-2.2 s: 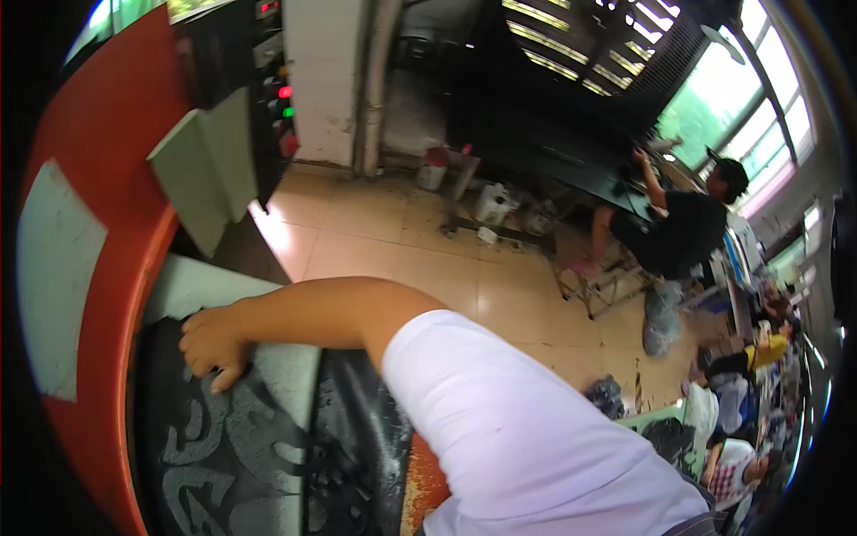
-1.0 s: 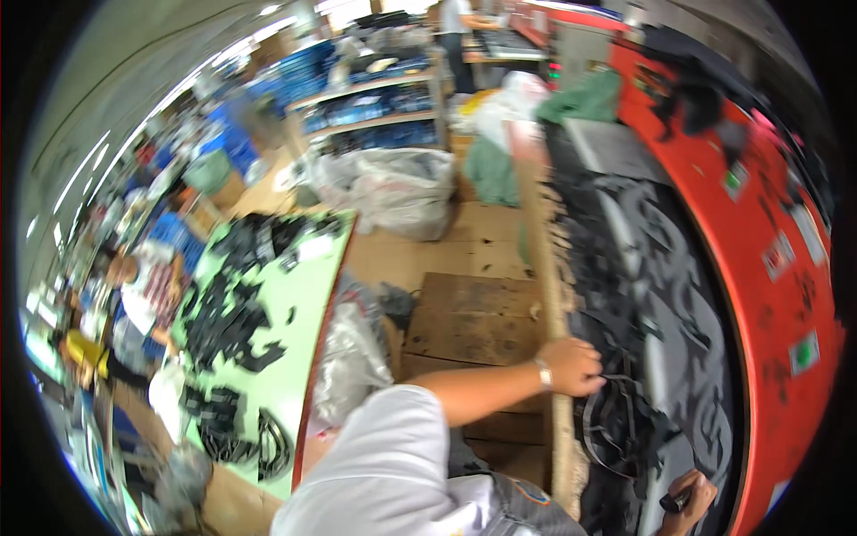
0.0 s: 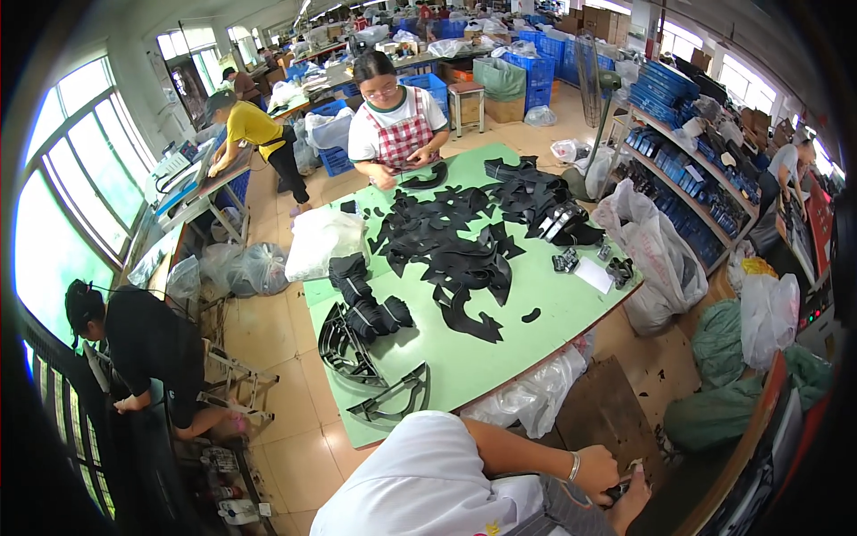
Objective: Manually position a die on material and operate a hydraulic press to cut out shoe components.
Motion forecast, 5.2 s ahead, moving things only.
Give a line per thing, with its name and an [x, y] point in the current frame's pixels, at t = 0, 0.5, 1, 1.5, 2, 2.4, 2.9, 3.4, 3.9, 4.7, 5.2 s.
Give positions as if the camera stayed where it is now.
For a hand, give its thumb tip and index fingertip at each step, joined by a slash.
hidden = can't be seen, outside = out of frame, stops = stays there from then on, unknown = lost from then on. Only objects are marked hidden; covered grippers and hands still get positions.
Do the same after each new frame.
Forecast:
small metal cutting die: [619, 488] [628, 473] [634, 426] hidden hidden hidden hidden hidden hidden hidden hidden
black leather sheet: outside outside outside outside outside outside outside [686, 530] [676, 532] [678, 527] outside
left hand: [603, 501]/[596, 482] [604, 483]/[594, 469] [524, 286]/[531, 287] [627, 348]/[621, 348] [743, 380]/[740, 382] [779, 437]/[779, 436] [770, 453]/[774, 445] [769, 408]/[771, 399] [779, 437]/[780, 432] [780, 440]/[779, 434] [779, 413]/[778, 403]
right hand: [626, 477]/[626, 484] [660, 447]/[639, 466] [642, 424]/[640, 419] unknown

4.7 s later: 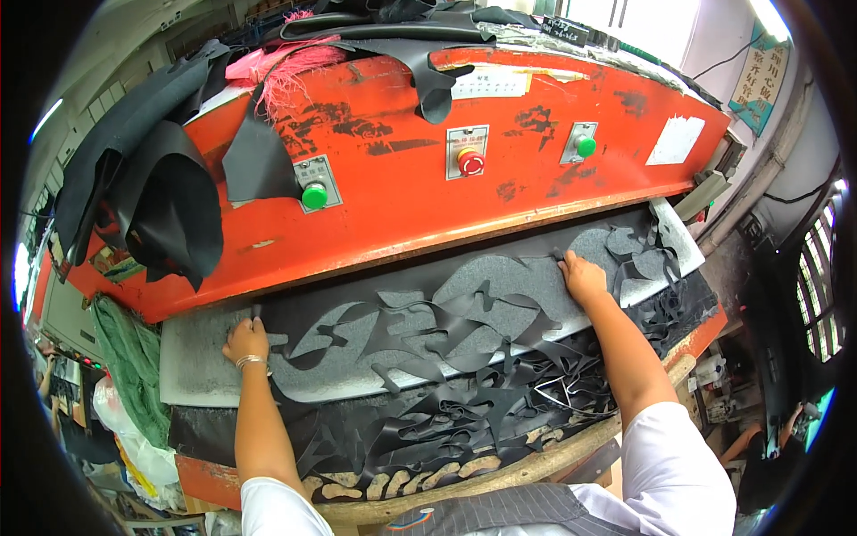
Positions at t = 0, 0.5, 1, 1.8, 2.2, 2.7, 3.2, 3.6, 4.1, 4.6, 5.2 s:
large crescent-shaped metal cutting die: [569, 390] [569, 390] [569, 390] [569, 390] [585, 385] [592, 392] [585, 396] [547, 406] [541, 367] [544, 351] [548, 344]
black leather sheet: [449, 322] [460, 302] [493, 273] [474, 293] [474, 293] [474, 293] [456, 310] [454, 294] [573, 228] stops
left hand: [257, 320]/[255, 332] [248, 379]/[243, 392] [366, 385]/[343, 354] [414, 435]/[405, 417] [480, 433]/[465, 425] [403, 424]/[395, 412] [268, 297]/[253, 304] [255, 284]/[246, 287] [365, 274]/[360, 247] [469, 298]/[482, 267] [454, 309]/[476, 277]
right hand: [560, 263]/[571, 262] [574, 319]/[585, 319] [649, 268]/[667, 259] [656, 346]/[657, 335] [612, 424]/[613, 402] [607, 431]/[616, 403] [564, 434]/[593, 409] [515, 434]/[547, 418] [511, 406]/[531, 388] [547, 410]/[565, 376] [543, 412]/[561, 381]

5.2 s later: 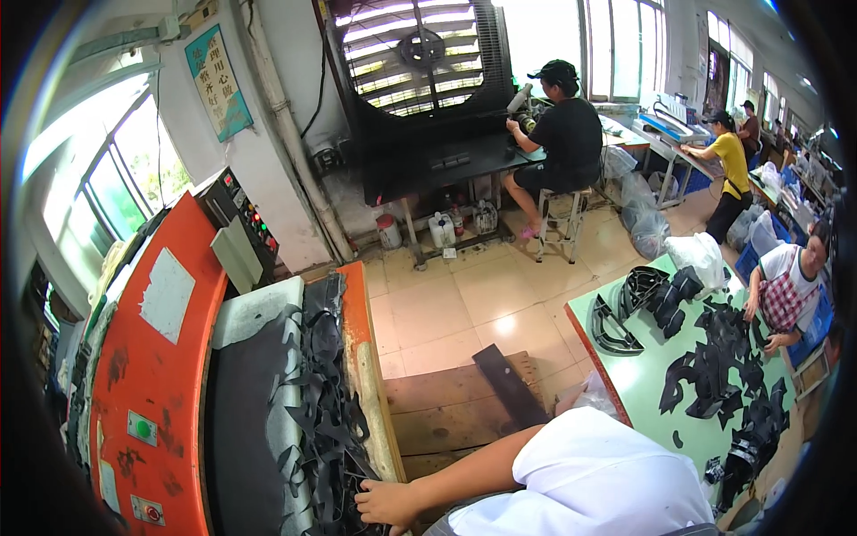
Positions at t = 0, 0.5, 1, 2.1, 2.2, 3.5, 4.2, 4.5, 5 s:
large crescent-shaped metal cutting die: [354, 493] [343, 483] hidden hidden outside outside hidden hidden hidden
sliding press table with grey cutting board: [295, 422] [295, 422] [295, 422] [295, 422] [295, 422] outside outside outside outside
left hand: outside outside outside/[309, 530] unknown
right hand: outside/[373, 520] [389, 530]/[367, 515] [382, 512]/[369, 482] outside outside outside [188, 461]/[187, 408] outside/[294, 515] outside

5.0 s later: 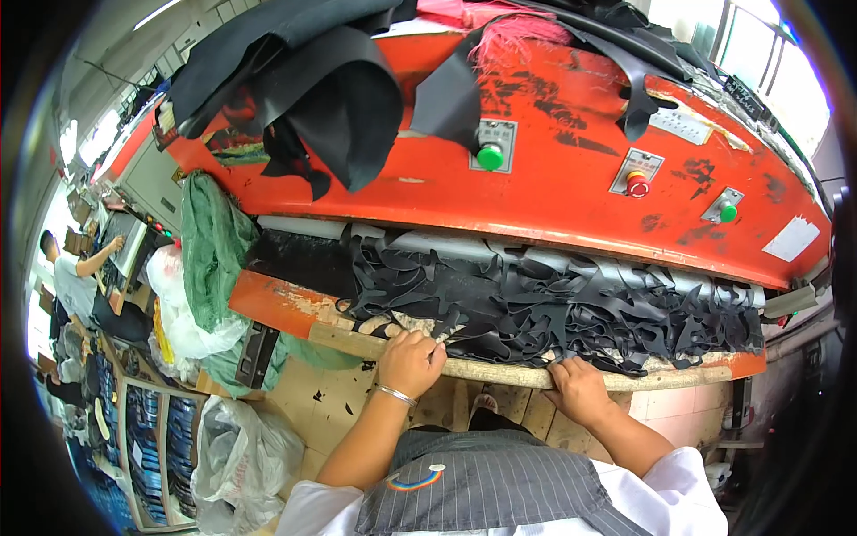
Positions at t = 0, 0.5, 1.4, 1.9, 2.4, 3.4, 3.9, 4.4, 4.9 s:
large crescent-shaped metal cutting die: hidden [424, 186] [483, 196] [472, 196] [475, 193] [470, 193] [474, 200] [478, 208] [483, 218]
sliding press table with grey cutting board: [502, 315] [472, 260] [484, 266] [484, 266] [484, 266] [509, 257] [573, 280] [543, 324] [512, 303]
left hand: [443, 345]/[433, 351] [414, 263]/[412, 260] [406, 209]/[405, 199] [413, 204]/[410, 200] [414, 194]/[412, 192] [403, 194]/[399, 183] [527, 142]/[512, 150] [474, 355]/[457, 361] [472, 355]/[458, 361]
right hand: [549, 395]/[554, 369] [472, 237]/[457, 229] [516, 191]/[522, 192] [506, 205]/[517, 197] [504, 233]/[524, 206] [510, 237]/[528, 203] [740, 171]/[760, 184] [550, 399]/[553, 370] [564, 368]/[565, 356]

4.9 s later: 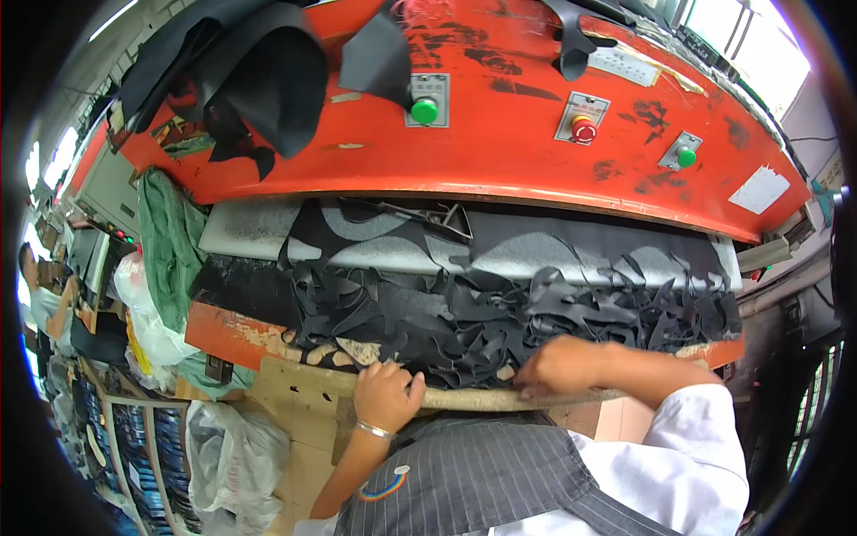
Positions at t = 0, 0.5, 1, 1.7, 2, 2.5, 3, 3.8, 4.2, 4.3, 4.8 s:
large crescent-shaped metal cutting die: [422, 217] [408, 203] [432, 190] [496, 195] [498, 196] [501, 197] [507, 208] [507, 208] [507, 208] [507, 208] [496, 189]
sliding press table with grey cutting board: [469, 301] [468, 286] [468, 286] [468, 286] [468, 286] [468, 286] [468, 286] [483, 305] [479, 283] [481, 282] [485, 303]
left hand: [421, 377]/[407, 384] [373, 241]/[364, 219] [370, 229]/[357, 206] [469, 223]/[463, 222] [468, 227]/[461, 216] [472, 234]/[462, 219] [446, 174]/[439, 178] [432, 389]/[418, 391] [429, 377]/[412, 378] [444, 353]/[428, 355] [484, 260]/[486, 233]
right hand: [526, 387]/[527, 372] [397, 219]/[394, 218] [425, 172]/[414, 166] [507, 187]/[507, 177] [517, 230]/[539, 202] [520, 240]/[538, 221] [657, 173]/[676, 165] [508, 413]/[509, 394] [520, 400]/[517, 384] [528, 341]/[520, 328] [478, 184]/[476, 180]

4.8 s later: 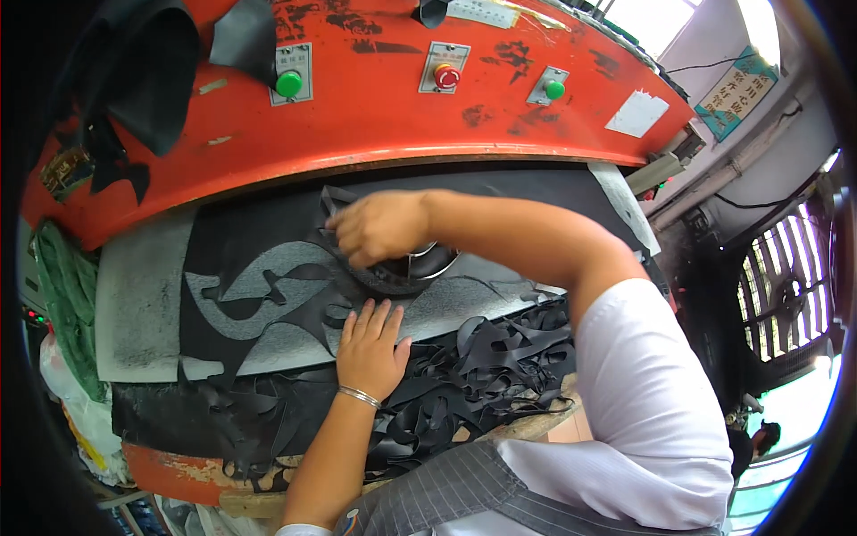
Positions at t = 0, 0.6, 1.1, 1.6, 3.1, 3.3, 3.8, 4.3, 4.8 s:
large crescent-shaped metal cutting die: [395, 248] [441, 233] [445, 227] [446, 225] hidden hidden [441, 235] [487, 424] [501, 446]
sliding press table with grey cutting board: [388, 335] [388, 335] [388, 335] [388, 335] [420, 329] [419, 317] [416, 315] [407, 312] [407, 312]
curved black leather cut pieces: hidden hidden hidden hidden hidden hidden hidden [484, 447] [530, 515]
left hand: [405, 341]/[397, 309] [384, 270]/[368, 250] [376, 262]/[366, 257] [377, 259]/[369, 255] [521, 452]/[504, 445] [522, 448]/[503, 444] [548, 411]/[537, 412] [527, 412]/[489, 395] [544, 523]/[533, 524]
right hand: [373, 257]/[368, 250] [480, 213]/[481, 210] [511, 262]/[504, 210] [506, 254]/[502, 208] [529, 442]/[531, 427] [533, 440]/[532, 424] [479, 267]/[497, 228] [542, 406]/[528, 373] [563, 456]/[551, 433]

